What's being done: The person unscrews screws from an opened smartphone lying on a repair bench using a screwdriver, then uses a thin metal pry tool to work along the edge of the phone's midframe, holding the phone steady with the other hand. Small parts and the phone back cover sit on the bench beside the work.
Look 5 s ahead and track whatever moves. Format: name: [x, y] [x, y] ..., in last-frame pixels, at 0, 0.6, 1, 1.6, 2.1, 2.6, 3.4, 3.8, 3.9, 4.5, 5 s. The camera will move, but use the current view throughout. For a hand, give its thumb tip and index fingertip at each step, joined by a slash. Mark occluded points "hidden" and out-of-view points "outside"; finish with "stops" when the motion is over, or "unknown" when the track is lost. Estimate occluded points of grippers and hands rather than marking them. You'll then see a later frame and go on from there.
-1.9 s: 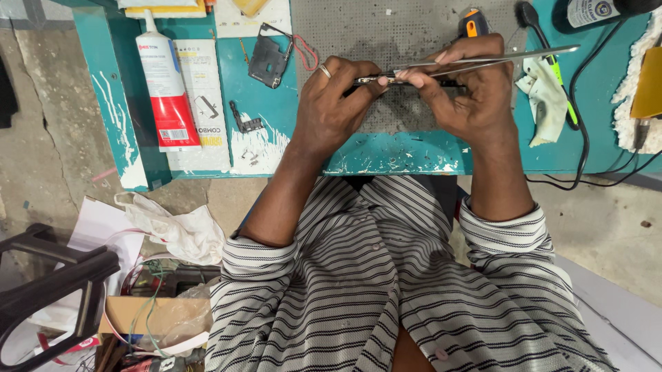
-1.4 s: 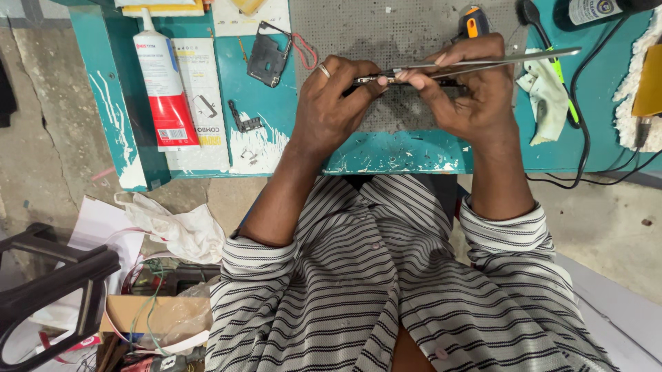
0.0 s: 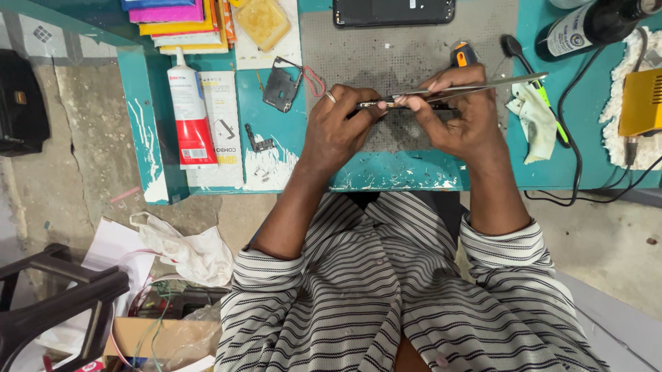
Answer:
long metal tweezers: [472, 87] [471, 86] [471, 85] [469, 87] [471, 84] [472, 87] [479, 86] [442, 67] [430, 62] [410, 61] [410, 61]
right hand: [413, 101]/[437, 85] [412, 100]/[436, 84] [412, 100]/[437, 84] [410, 101]/[435, 85] [412, 101]/[437, 84] [412, 102]/[439, 86] [415, 100]/[443, 84] [415, 79]/[437, 56] [415, 69]/[429, 46] [406, 65]/[417, 77] [405, 65]/[404, 76]

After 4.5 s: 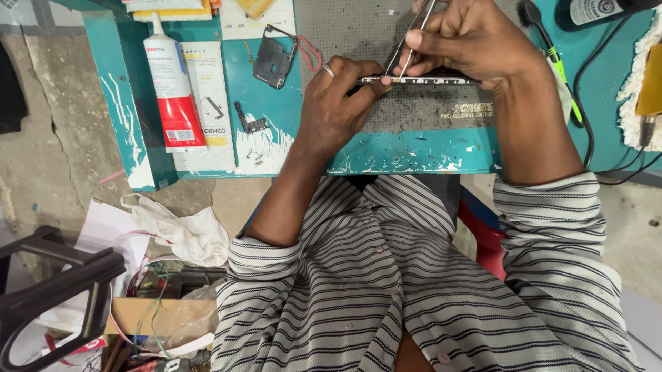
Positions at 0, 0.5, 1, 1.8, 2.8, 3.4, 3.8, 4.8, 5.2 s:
long metal tweezers: [419, 29] [418, 29] [417, 29] [436, 24] [484, 41] [483, 41] [484, 40] [480, 38] [476, 38]
right hand: [414, 34]/[426, 49] [413, 34]/[411, 47] [412, 35]/[429, 57] [431, 27]/[444, 29] [420, 66]/[449, 44] [422, 65]/[451, 43] [418, 66]/[445, 44] stops

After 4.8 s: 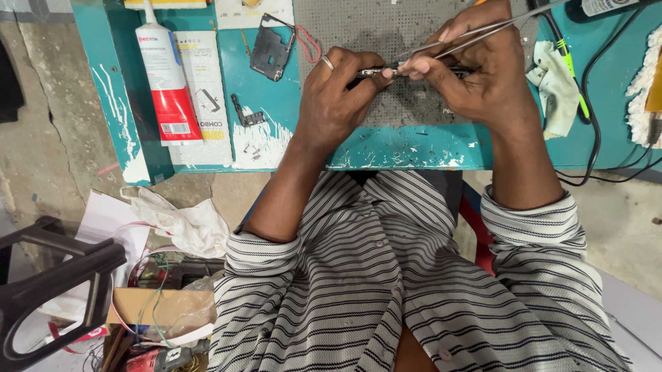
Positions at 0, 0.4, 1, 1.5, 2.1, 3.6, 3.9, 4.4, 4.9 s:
long metal tweezers: [486, 31] [482, 30] [481, 32] [480, 31] [480, 32] [475, 33] [473, 33] [466, 32] [443, 28]
left hand: [385, 82]/[387, 73] [385, 81]/[387, 73] [393, 79]/[369, 63] [391, 80]/[369, 63] [390, 78]/[375, 62] [389, 80]/[382, 74] stops
right hand: [421, 55]/[448, 35] [424, 56]/[451, 34] [423, 57]/[450, 36] [423, 55]/[450, 35] [420, 55]/[448, 35] [420, 55]/[447, 35] [420, 55]/[448, 35] [426, 50]/[455, 29] [425, 38]/[426, 42]

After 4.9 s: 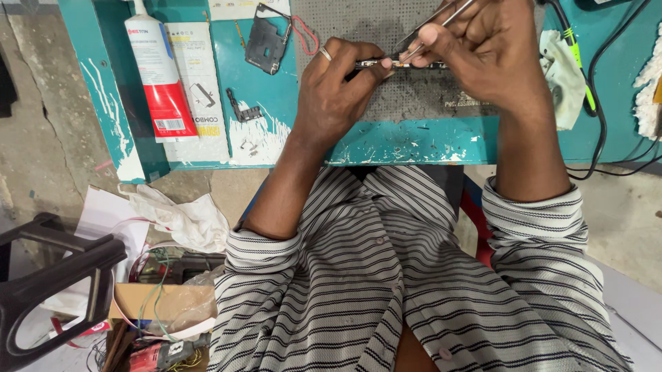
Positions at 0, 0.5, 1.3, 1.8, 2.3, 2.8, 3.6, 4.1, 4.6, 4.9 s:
long metal tweezers: [448, 18] [447, 19] [454, 17] [451, 19] [449, 19] [450, 20] outside outside [544, 91] [525, 99]
left hand: [388, 72]/[386, 66] [389, 70]/[384, 67] [389, 71]/[384, 66] [389, 70]/[382, 68] [387, 71]/[382, 66] [388, 71]/[382, 67] [383, 75]/[380, 67] [381, 75]/[392, 58] [382, 76]/[395, 57] [375, 78]/[392, 58]
right hand: [429, 28]/[430, 32] [425, 28]/[428, 33] [430, 36]/[442, 14] [427, 35]/[431, 25] [428, 33]/[427, 35] [426, 34]/[427, 28] [426, 34]/[452, 8] [458, 5]/outside [518, 68]/[547, 63] [505, 65]/[522, 49]

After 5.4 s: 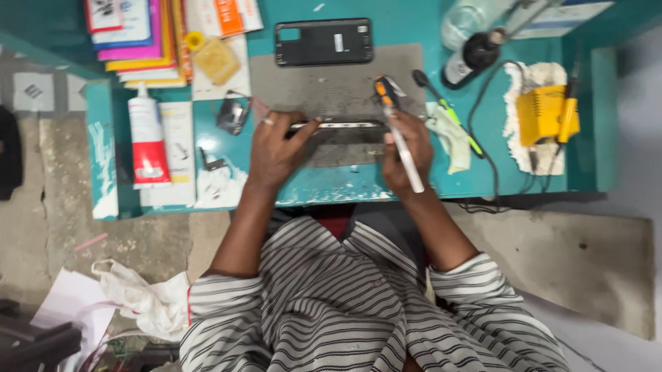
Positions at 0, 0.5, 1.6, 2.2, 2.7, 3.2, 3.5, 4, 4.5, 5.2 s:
opened smartphone midframe: [339, 125] [334, 123] [328, 117] [326, 119] [328, 121] [327, 124] [329, 124] [327, 126] stops
long metal tweezers: [403, 151] [407, 152] [378, 115] [365, 110] stops
green and black toothbrush: [448, 112] [448, 112] [448, 112] [448, 112] [436, 109] [435, 100] [441, 103] [413, 134] [358, 133] [394, 131]
left hand: [306, 137]/[315, 120] [298, 128]/[296, 112] [289, 131]/[284, 118] [286, 128]/[283, 120] [288, 132]/[285, 122] [290, 133]/[287, 124] stops
right hand: [388, 132]/[394, 117] [392, 135]/[399, 115] [381, 123]/[385, 114] [394, 118]/[397, 110] [432, 118]/[431, 103] [429, 106]/[427, 90] [418, 100]/[425, 89] [392, 120]/[390, 102] [316, 130]/[320, 116] [330, 119]/[344, 112]

